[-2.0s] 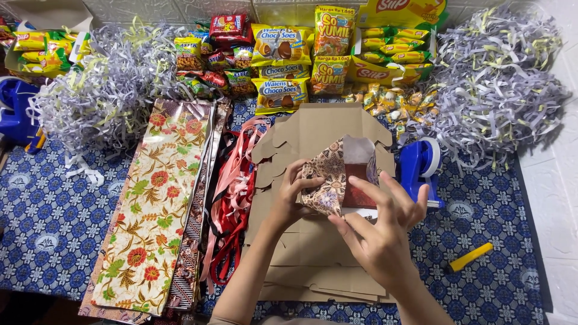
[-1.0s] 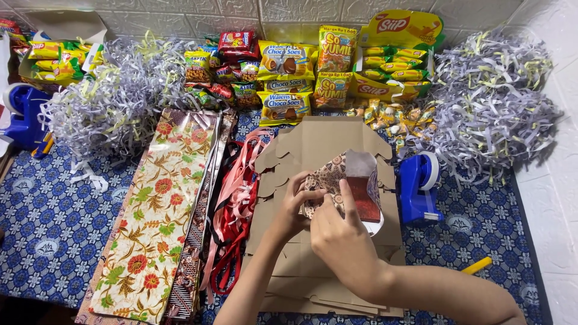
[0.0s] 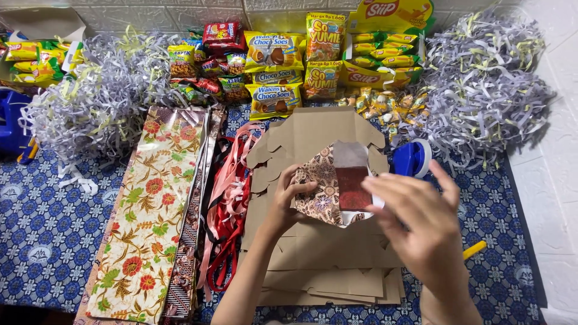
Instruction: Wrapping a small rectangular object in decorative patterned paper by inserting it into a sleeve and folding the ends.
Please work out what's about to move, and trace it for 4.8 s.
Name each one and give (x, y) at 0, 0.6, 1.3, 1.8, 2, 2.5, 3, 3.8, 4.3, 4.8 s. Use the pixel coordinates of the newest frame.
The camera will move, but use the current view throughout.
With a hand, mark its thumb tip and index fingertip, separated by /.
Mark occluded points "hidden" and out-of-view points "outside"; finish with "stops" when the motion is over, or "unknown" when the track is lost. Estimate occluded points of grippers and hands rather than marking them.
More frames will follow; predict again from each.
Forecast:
left hand: (322, 213)/(314, 184) (327, 219)/(321, 187) (326, 224)/(324, 184) (323, 224)/(318, 208) (319, 217)/(306, 186) (324, 216)/(323, 206) (326, 218)/(324, 211) (339, 232)/(338, 216) (331, 226)/(329, 220) (331, 225)/(324, 219)
right hand: (369, 209)/(365, 187) (385, 202)/(368, 200) (348, 225)/(348, 200) (348, 218)/(347, 197) (350, 219)/(348, 200) (351, 215)/(348, 199) (351, 216)/(347, 199) (349, 214)/(347, 199) stops

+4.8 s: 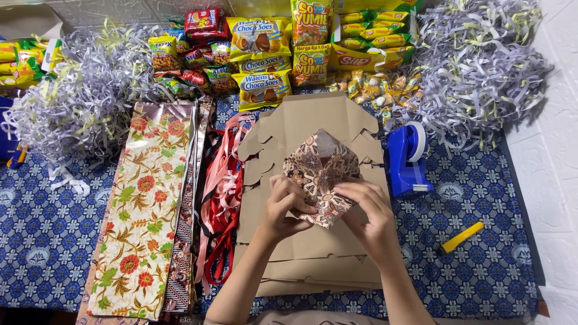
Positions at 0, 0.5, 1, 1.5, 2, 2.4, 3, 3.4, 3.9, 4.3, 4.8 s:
left hand: (321, 216)/(314, 211) (316, 215)/(324, 210) (320, 215)/(315, 195) (324, 200)/(320, 195) (320, 200)/(318, 197) (322, 196)/(317, 193) (323, 198)/(319, 180) (299, 204)/(291, 193) (296, 196)/(298, 195) (301, 205)/(301, 192) (317, 159)/(322, 145)
right hand: (335, 206)/(333, 192) (340, 209)/(332, 194) (340, 209)/(327, 202) (349, 206)/(348, 190) (351, 200)/(350, 199) (351, 201)/(351, 197) (341, 198)/(342, 194) (345, 196)/(345, 194) (347, 194)/(346, 194) (371, 173)/(367, 162) (349, 155)/(341, 141)

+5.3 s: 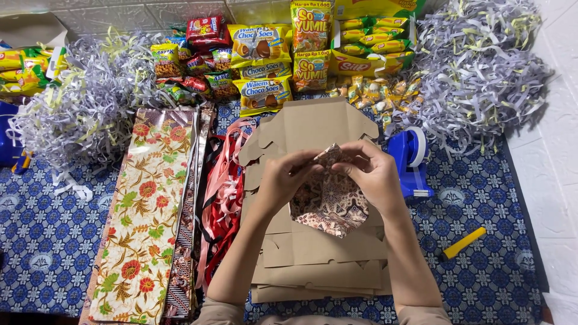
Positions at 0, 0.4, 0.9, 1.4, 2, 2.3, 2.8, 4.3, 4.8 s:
left hand: (323, 165)/(324, 152) (329, 176)/(324, 157) (330, 177)/(329, 163) (313, 183)/(314, 166) (318, 180)/(319, 167) (312, 171)/(305, 153) (314, 231)/(309, 201) (311, 214)/(314, 200) (307, 210)/(314, 201)
right hand: (332, 168)/(338, 151) (336, 169)/(340, 147) (343, 179)/(341, 167) (345, 180)/(343, 168) (343, 173)/(336, 168) (343, 175)/(338, 166) (342, 178)/(345, 163) (353, 191)/(361, 159) (352, 194)/(363, 160)

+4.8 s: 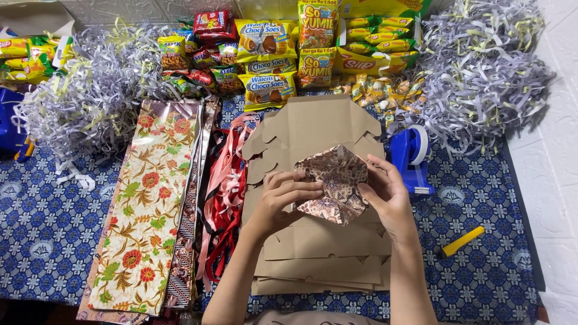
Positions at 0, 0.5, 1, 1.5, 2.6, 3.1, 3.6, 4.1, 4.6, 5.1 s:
left hand: (311, 204)/(320, 195) (314, 206)/(319, 194) (316, 209)/(318, 195) (311, 204)/(315, 190) (311, 209)/(309, 196) (307, 202)/(316, 193) (324, 207)/(319, 191) (320, 192)/(321, 183) (318, 185)/(320, 182) (314, 186)/(318, 185)
right hand: (356, 189)/(368, 156) (355, 187)/(365, 157) (356, 187)/(365, 158) (342, 221)/(346, 198) (347, 203)/(348, 199) (347, 202)/(349, 200) (346, 200)/(349, 198) (354, 205)/(361, 197) (359, 195)/(364, 201) (360, 202)/(361, 200)

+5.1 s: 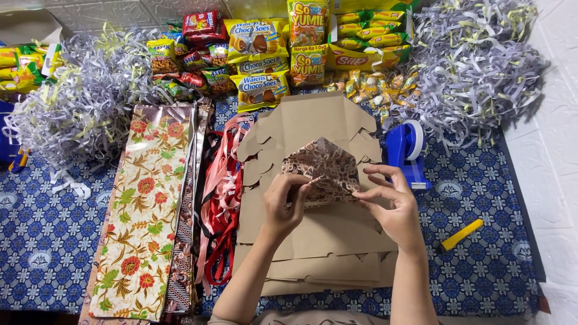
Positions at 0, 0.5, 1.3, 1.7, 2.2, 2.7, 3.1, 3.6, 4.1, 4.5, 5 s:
left hand: (307, 184)/(311, 184) (308, 185)/(312, 183) (316, 184)/(315, 191) (314, 184)/(312, 194) (322, 189)/(316, 184) (322, 187)/(309, 195) (324, 195)/(313, 188) (321, 188)/(315, 184) (321, 187)/(308, 170) (319, 183)/(315, 163) (319, 186)/(310, 162)
right hand: (355, 199)/(355, 198) (350, 206)/(354, 189) (327, 180)/(324, 176) (328, 183)/(318, 174) (329, 188)/(318, 176) (327, 204)/(321, 176) (328, 190)/(320, 172) (328, 186)/(319, 173) (327, 191)/(321, 179) (323, 192)/(321, 169) (320, 190)/(313, 181)

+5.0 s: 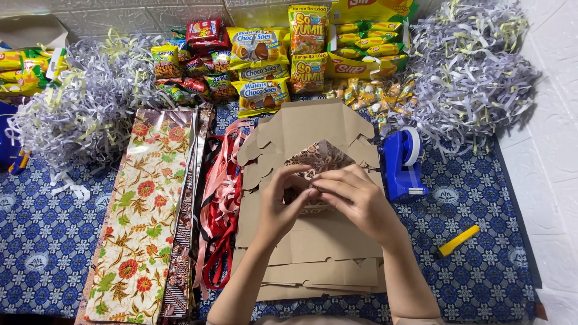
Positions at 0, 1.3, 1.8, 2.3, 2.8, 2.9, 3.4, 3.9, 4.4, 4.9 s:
left hand: (318, 189)/(309, 167) (324, 190)/(323, 177) (326, 188)/(324, 178) (309, 179)/(308, 169) (305, 180)/(299, 177) (304, 179)/(298, 176) (307, 172)/(291, 153) (308, 172)/(285, 148) (307, 170)/(287, 148) (305, 184)/(284, 153)
right hand: (319, 193)/(312, 184) (337, 192)/(346, 173) (334, 189)/(342, 172) (324, 185)/(327, 180) (328, 179)/(331, 176) (330, 181)/(334, 176) (328, 175)/(335, 178) (329, 175)/(336, 175) (331, 187)/(326, 172) (333, 190)/(326, 175)

